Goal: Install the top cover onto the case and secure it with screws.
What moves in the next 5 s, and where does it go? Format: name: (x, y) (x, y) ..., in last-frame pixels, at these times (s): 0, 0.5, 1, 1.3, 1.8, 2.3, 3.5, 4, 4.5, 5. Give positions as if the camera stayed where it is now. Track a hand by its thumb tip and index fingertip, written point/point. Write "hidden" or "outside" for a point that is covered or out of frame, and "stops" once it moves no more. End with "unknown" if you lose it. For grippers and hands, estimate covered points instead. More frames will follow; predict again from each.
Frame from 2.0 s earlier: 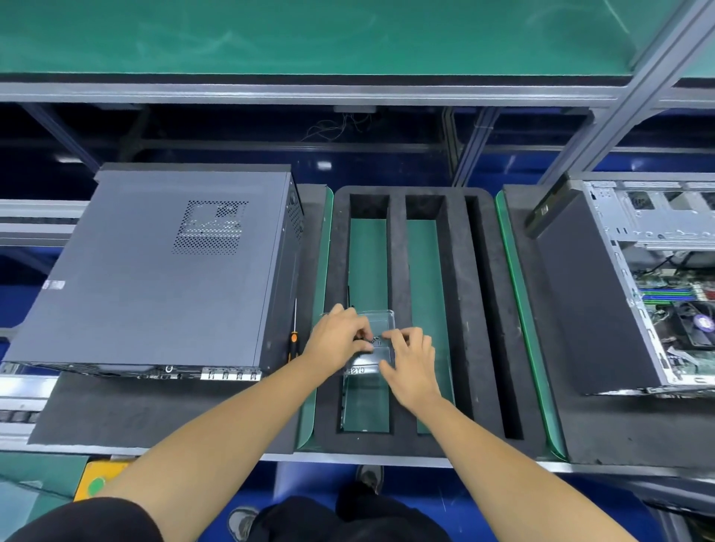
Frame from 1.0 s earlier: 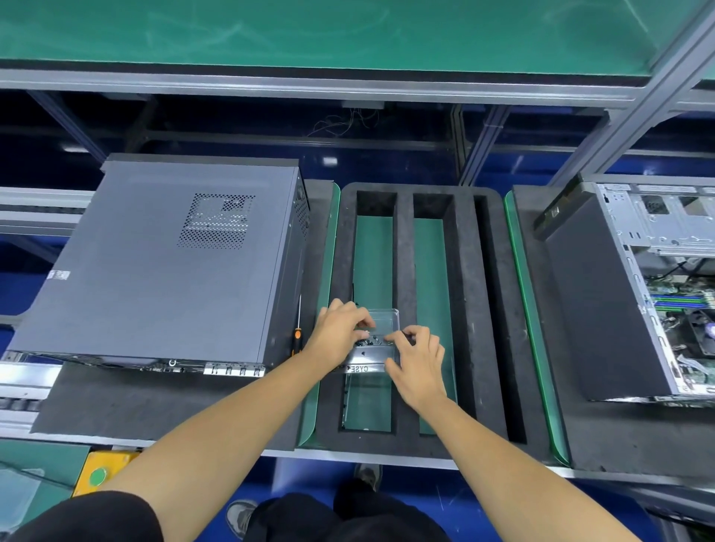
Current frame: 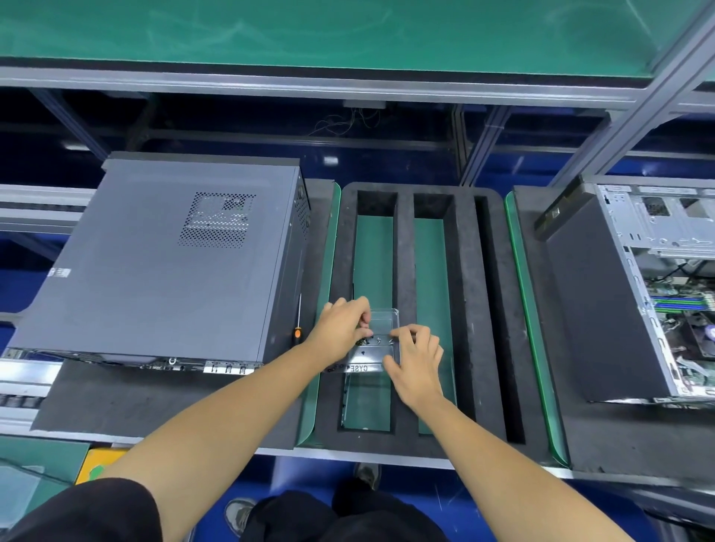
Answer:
orange and black screwdriver: (298, 327) (298, 327) (298, 327) (298, 327) (298, 327) (298, 327) (298, 327) (294, 343) (305, 367) (338, 311)
left hand: (373, 330)/(366, 323) (381, 334)/(380, 331) (359, 326)/(355, 323) (346, 316)/(342, 315) (359, 332)/(361, 331) (353, 333)/(362, 337) (359, 324)/(357, 325) (306, 261)/(310, 262) (353, 310)/(357, 309) (349, 293)/(349, 292)
right hand: (391, 356)/(392, 338) (395, 358)/(396, 341) (389, 346)/(391, 328) (388, 351)/(382, 336) (379, 360)/(370, 342) (386, 359)/(384, 341) (385, 348)/(382, 330) (299, 345)/(297, 322) (302, 352)/(301, 342) (330, 329)/(328, 322)

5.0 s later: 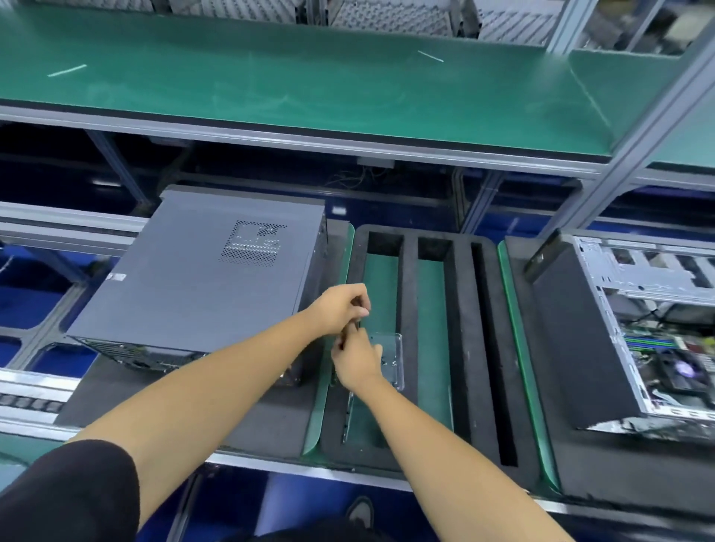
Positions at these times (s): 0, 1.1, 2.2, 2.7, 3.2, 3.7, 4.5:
orange and black screwdriver: (350, 329) (208, 362) (88, 433) (85, 415) (95, 409) stops
small screw: hidden (214, 306) (116, 371) (126, 351) (135, 348) stops
left hand: (361, 311)/(362, 311) (206, 307)/(208, 305) (113, 371)/(126, 373) (121, 356)/(140, 360) (134, 349)/(144, 354) stops
right hand: (342, 344)/(340, 339) (226, 376)/(219, 378) (113, 448)/(91, 453) (102, 436)/(90, 430) (109, 431)/(100, 423) stops

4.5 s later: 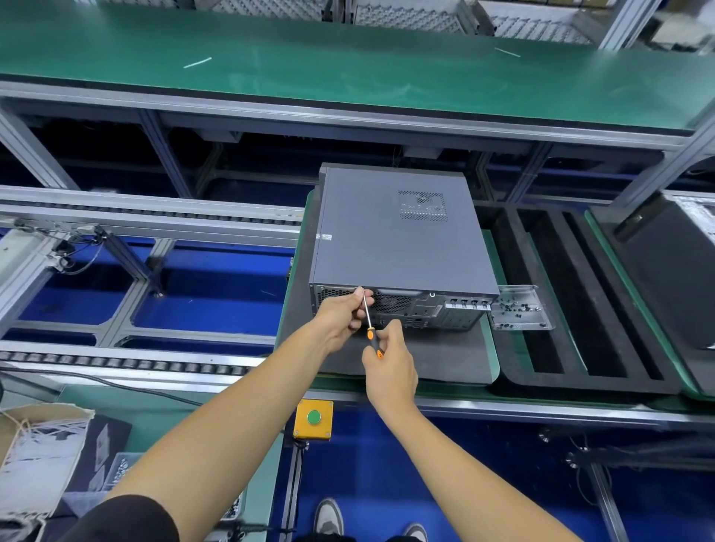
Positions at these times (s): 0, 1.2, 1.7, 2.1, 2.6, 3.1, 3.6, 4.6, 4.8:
left hand: (361, 293)/(371, 298) (365, 297)/(371, 307) (366, 300)/(372, 309) (365, 303)/(370, 311) (357, 302)/(361, 300) (356, 299)/(355, 300) (356, 303)/(353, 299) (358, 305)/(360, 299) (356, 301)/(360, 298)
right hand: (373, 350)/(376, 342) (371, 346)/(358, 350) (364, 343)/(362, 349) (364, 341)/(358, 348) (361, 342)/(355, 350) (371, 342)/(356, 348) (367, 343)/(368, 347) (374, 340)/(360, 346) (370, 339)/(367, 346)

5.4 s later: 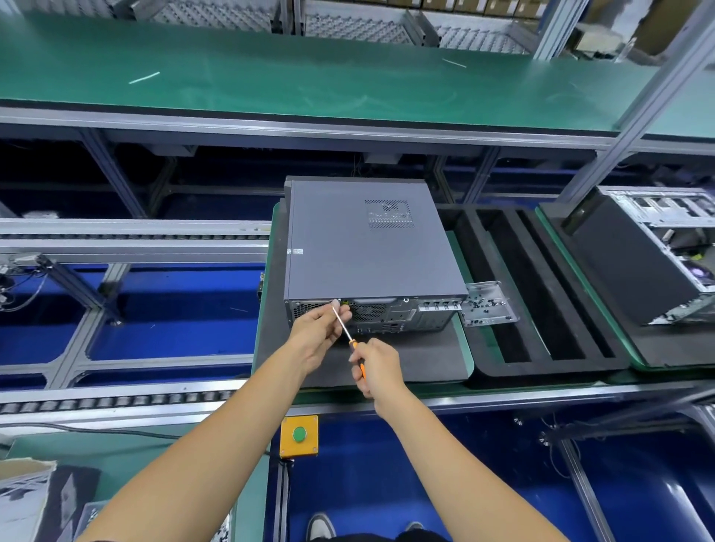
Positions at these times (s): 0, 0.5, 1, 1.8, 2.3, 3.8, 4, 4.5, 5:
orange and black screwdriver: (352, 342) (398, 342) (447, 343) (466, 334) stops
small screw: (334, 306) (368, 309) (429, 309) (452, 300) stops
left hand: (339, 306)/(342, 305) (366, 305)/(373, 306) (429, 305)/(433, 305) (455, 299)/(458, 303) (454, 298)/(458, 303) (464, 310)/(463, 310) (467, 309)/(457, 309) (469, 310)/(454, 307) (458, 311)/(457, 309)
right hand: (357, 358)/(357, 358) (403, 361)/(413, 360) (449, 355)/(455, 364) (465, 348)/(470, 355) (464, 348)/(470, 354) (463, 346)/(457, 353) (463, 351)/(461, 355) (459, 351)/(459, 355) (459, 346)/(453, 352)

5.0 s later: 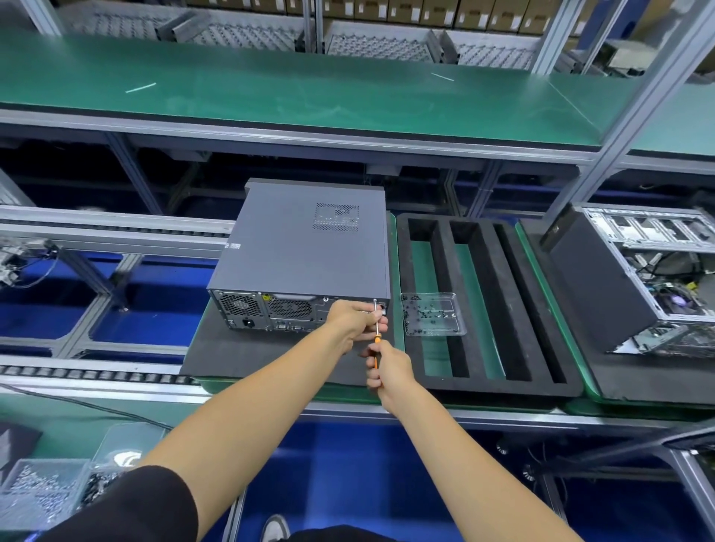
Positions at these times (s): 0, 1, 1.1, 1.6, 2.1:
orange and black screwdriver: (378, 339) (272, 376) (238, 395) (106, 475) (120, 490)
left hand: (379, 316)/(380, 314) (284, 377)/(287, 366) (247, 396)/(252, 384) (99, 482)/(106, 468) (102, 496)/(117, 480)
right hand: (372, 349)/(364, 355) (291, 394)/(289, 394) (263, 418)/(257, 410) (213, 447)/(216, 424) (211, 465)/(217, 437)

